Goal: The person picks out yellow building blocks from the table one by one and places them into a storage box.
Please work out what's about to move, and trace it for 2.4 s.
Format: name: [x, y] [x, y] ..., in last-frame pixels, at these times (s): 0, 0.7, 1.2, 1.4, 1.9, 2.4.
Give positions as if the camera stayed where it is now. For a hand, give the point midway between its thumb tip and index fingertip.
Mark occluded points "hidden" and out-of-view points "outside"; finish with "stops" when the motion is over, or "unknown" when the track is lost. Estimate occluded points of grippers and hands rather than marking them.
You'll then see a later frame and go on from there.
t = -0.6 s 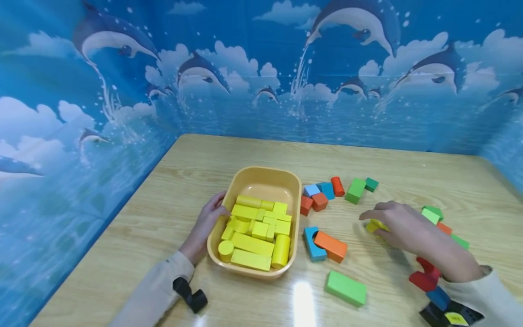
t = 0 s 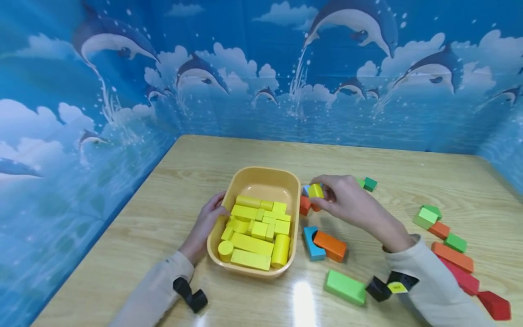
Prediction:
small yellow block: [316, 192] [283, 210] stops
right hand: [310, 196] [288, 215] [281, 196] [282, 194] [372, 221] unknown

